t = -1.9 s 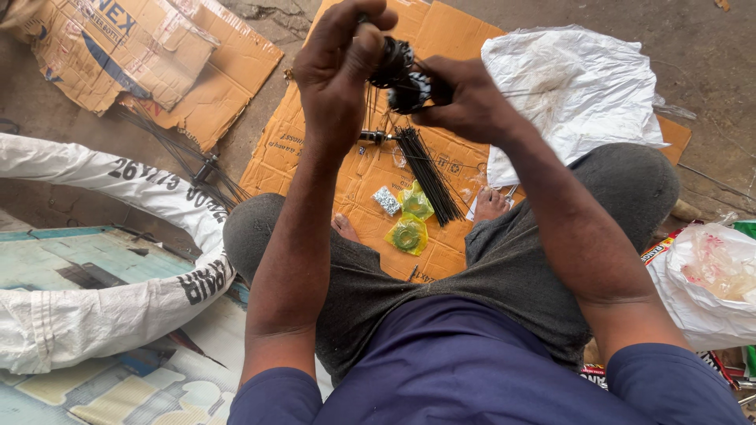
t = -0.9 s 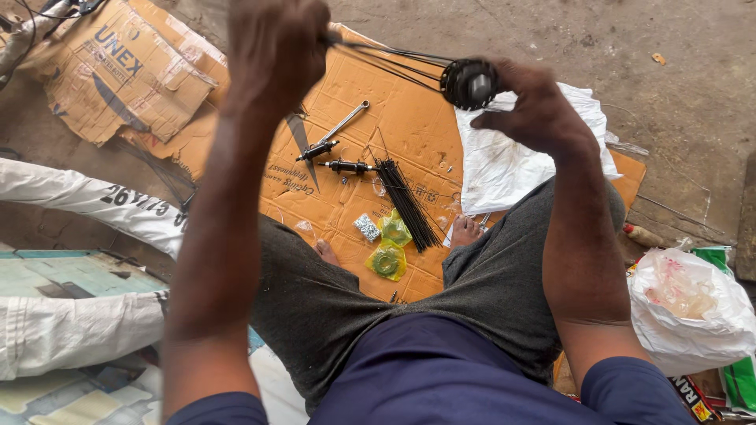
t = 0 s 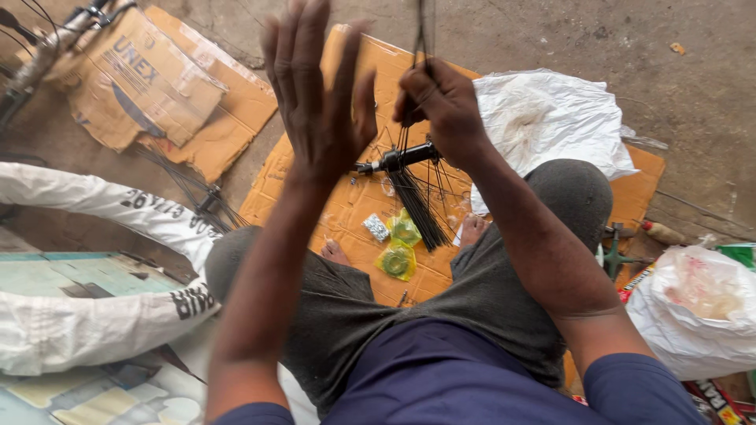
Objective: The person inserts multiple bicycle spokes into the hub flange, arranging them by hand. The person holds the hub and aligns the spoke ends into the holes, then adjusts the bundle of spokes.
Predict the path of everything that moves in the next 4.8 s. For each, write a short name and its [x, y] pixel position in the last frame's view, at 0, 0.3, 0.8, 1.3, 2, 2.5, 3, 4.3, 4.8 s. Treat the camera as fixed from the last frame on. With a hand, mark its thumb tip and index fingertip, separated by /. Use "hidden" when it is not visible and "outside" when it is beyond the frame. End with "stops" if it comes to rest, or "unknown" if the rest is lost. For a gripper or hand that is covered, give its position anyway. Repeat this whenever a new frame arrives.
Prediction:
black bicycle hub with spokes: [409, 155] [388, 138] [377, 131] [365, 123] [374, 98] [364, 103] [359, 120] [358, 134] [356, 134]
bunch of black spokes: hidden hidden hidden hidden hidden [444, 178] [470, 140] [453, 123] [424, 135]
left hand: [379, 76]/[372, 36] [412, 143]/[397, 122] [392, 126]/[388, 135] [330, 93]/[325, 105] [333, 64]/[331, 78] [322, 75]/[326, 83] [298, 73]/[311, 85] [304, 82]/[315, 94] [286, 67]/[305, 91]
right hand: [410, 77]/[403, 91] [402, 87]/[394, 96] [351, 115]/[352, 105] [454, 44]/[449, 53] [426, 190]/[430, 179] [439, 173]/[442, 171] [462, 142]/[465, 146] [426, 125]/[418, 107] [406, 123]/[395, 115]

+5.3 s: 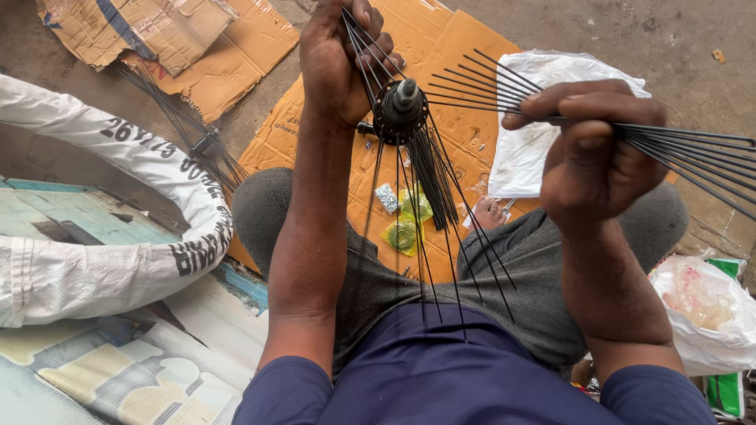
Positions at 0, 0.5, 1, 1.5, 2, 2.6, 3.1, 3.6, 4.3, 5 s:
black bicycle hub with spokes: [400, 110] [405, 109] [403, 111] [404, 109] [399, 100] [406, 102] [408, 105] [410, 104] [408, 63] [416, 65]
bunch of black spokes: [591, 122] [596, 110] [614, 95] [608, 92] [601, 93] [581, 95] [567, 93] [560, 84] [606, 103] [565, 88]
left hand: outside/[356, 22] outside/[365, 24] outside/[365, 25] outside/[366, 25] outside/[348, 21] outside/[353, 23] outside/[358, 26] outside/[353, 32] [285, 25]/[318, 40] [291, 31]/[329, 46]
right hand: [595, 129]/[574, 100] [567, 114]/[546, 90] [612, 99]/[588, 74] [589, 99]/[563, 76] [564, 99]/[539, 89] [549, 104]/[526, 98] [531, 100]/[509, 92] [511, 86]/[496, 82] [600, 109]/[569, 92] [541, 84]/[514, 77]

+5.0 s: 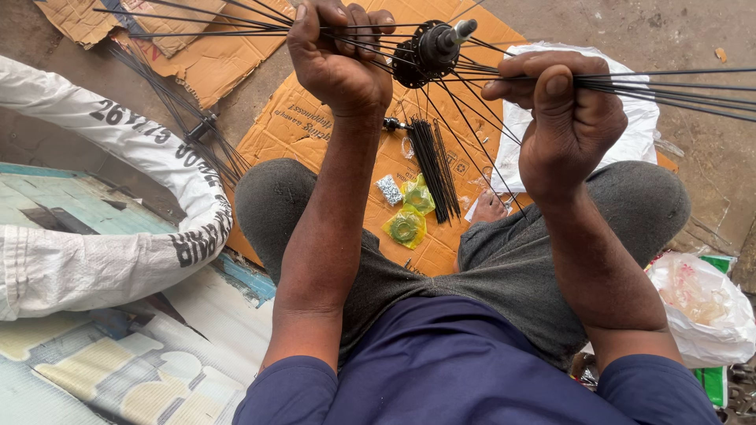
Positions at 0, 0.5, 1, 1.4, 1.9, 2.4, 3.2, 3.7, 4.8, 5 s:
black bicycle hub with spokes: [426, 54] [428, 53] [430, 54] [427, 54] [434, 58] [430, 58] [424, 80] [427, 90] [439, 93] [437, 94]
bunch of black spokes: [585, 81] [577, 80] [571, 73] [574, 75] [548, 122] [545, 122] [615, 148] [602, 166] [551, 106] [552, 113]
left hand: [299, 14]/[338, 31] [299, 12]/[340, 29] [301, 11]/[342, 28] [296, 13]/[335, 29] [299, 13]/[347, 27] [295, 12]/[345, 25] [331, 8]/[364, 36] outside/[368, 33] [332, 2]/[370, 36] [331, 5]/[371, 36]
right hand: [560, 77]/[531, 70] [543, 79]/[518, 69] [529, 65]/[505, 62] [545, 80]/[542, 81] [510, 123]/[500, 107] [478, 123]/[467, 108] [606, 154]/[585, 127] [576, 166]/[571, 129] [493, 100]/[486, 86] [500, 104]/[494, 89]

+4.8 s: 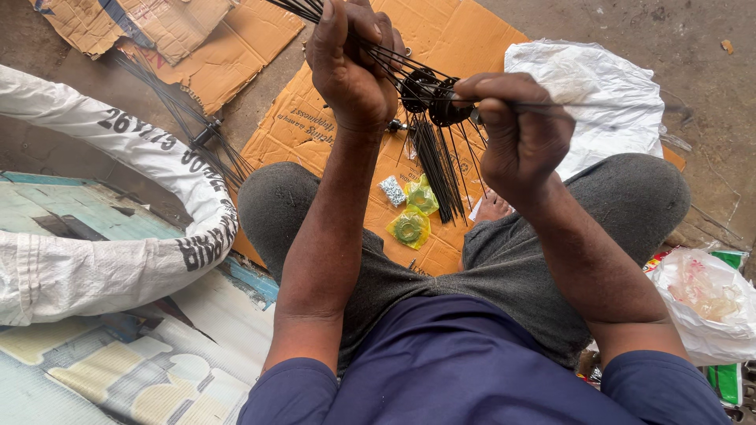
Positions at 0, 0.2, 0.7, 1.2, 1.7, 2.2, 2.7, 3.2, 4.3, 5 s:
black bicycle hub with spokes: [433, 96] [432, 97] [435, 98] [439, 96] [427, 92] [428, 96] [424, 106] [425, 104] [437, 107] [431, 114]
bunch of black spokes: [543, 105] [545, 112] [556, 93] hidden hidden hidden hidden hidden hidden hidden
bunch of black spokes: hidden hidden hidden hidden hidden hidden hidden [567, 19] [610, 154] [568, 125]
left hand: [325, 11]/[364, 43] [324, 14]/[365, 43] [329, 16]/[365, 47] [321, 11]/[366, 38] [349, 11]/[379, 38] outside/[356, 16] outside/[356, 18] [303, 6]/[357, 29] [309, 12]/[363, 36] [316, 3]/[366, 34]
right hand: [486, 101]/[479, 87] [493, 105]/[486, 90] [494, 94]/[486, 83] [461, 105]/[479, 67] [480, 79]/[485, 74] [426, 170]/[429, 150] [435, 161]/[437, 163] [556, 11]/[569, 32] [578, 148]/[572, 120] [525, 108]/[520, 94]

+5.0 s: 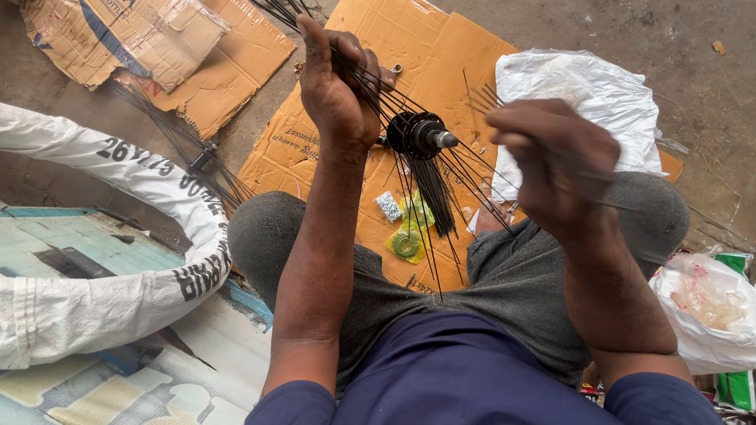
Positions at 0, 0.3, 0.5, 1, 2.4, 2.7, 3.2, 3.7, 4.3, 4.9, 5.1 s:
black bicycle hub with spokes: [417, 135] [420, 140] [421, 140] [423, 141] [420, 130] [420, 132] [420, 129] [416, 119] [416, 111] stops
bunch of black spokes: [549, 148] [614, 181] [610, 171] [562, 177] [603, 175] [589, 172] [583, 154] [543, 132] [572, 146] [580, 124] [581, 105]
left hand: [295, 34]/[347, 60] [300, 37]/[350, 62] [303, 35]/[353, 63] [307, 35]/[357, 62] [296, 39]/[347, 60] [300, 40]/[350, 60] [297, 41]/[347, 60] [283, 46]/[335, 60] [274, 51]/[330, 61] stops
right hand: [506, 132]/[501, 118] [599, 184]/[573, 147] [585, 171]/[560, 139] [511, 149]/[507, 131] [562, 176]/[543, 146] [540, 170]/[525, 138] [540, 150]/[523, 128] [496, 108]/[500, 113] [528, 150]/[501, 132] [556, 135]/[528, 118] [560, 113]/[534, 103]

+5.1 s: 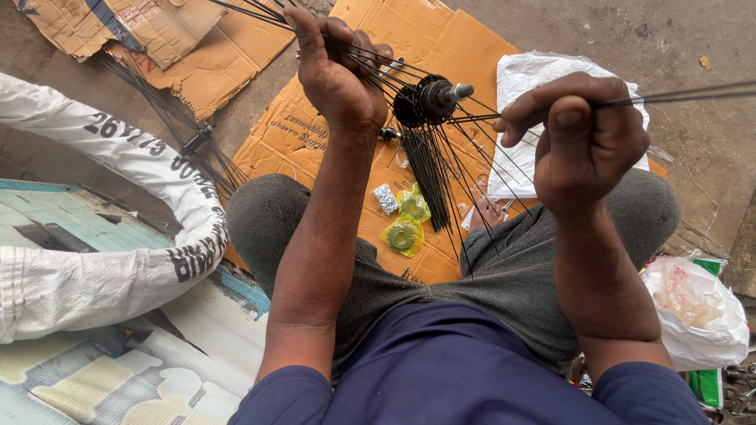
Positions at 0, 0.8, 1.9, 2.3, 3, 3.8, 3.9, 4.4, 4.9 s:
black bicycle hub with spokes: [425, 102] [429, 119] [429, 121] [432, 120] [428, 87] [426, 94] [428, 94] [432, 87] [427, 66]
bunch of black spokes: [597, 105] [556, 139] [565, 89] hidden hidden hidden hidden hidden hidden
left hand: [287, 28]/[342, 41] [303, 29]/[355, 47] [307, 29]/[358, 50] [325, 20]/[367, 45] [357, 1]/[392, 31] [337, 13]/[372, 30] [337, 13]/[373, 34] [340, 5]/[378, 26] outside/[374, 25]
right hand: [576, 112]/[547, 100] [510, 125]/[515, 122] [594, 121]/[595, 79] [565, 50]/[552, 70] [433, 154]/[436, 154] [437, 147]/[436, 152] [443, 141]/[437, 145] [427, 139]/[425, 143] [443, 133]/[450, 139]

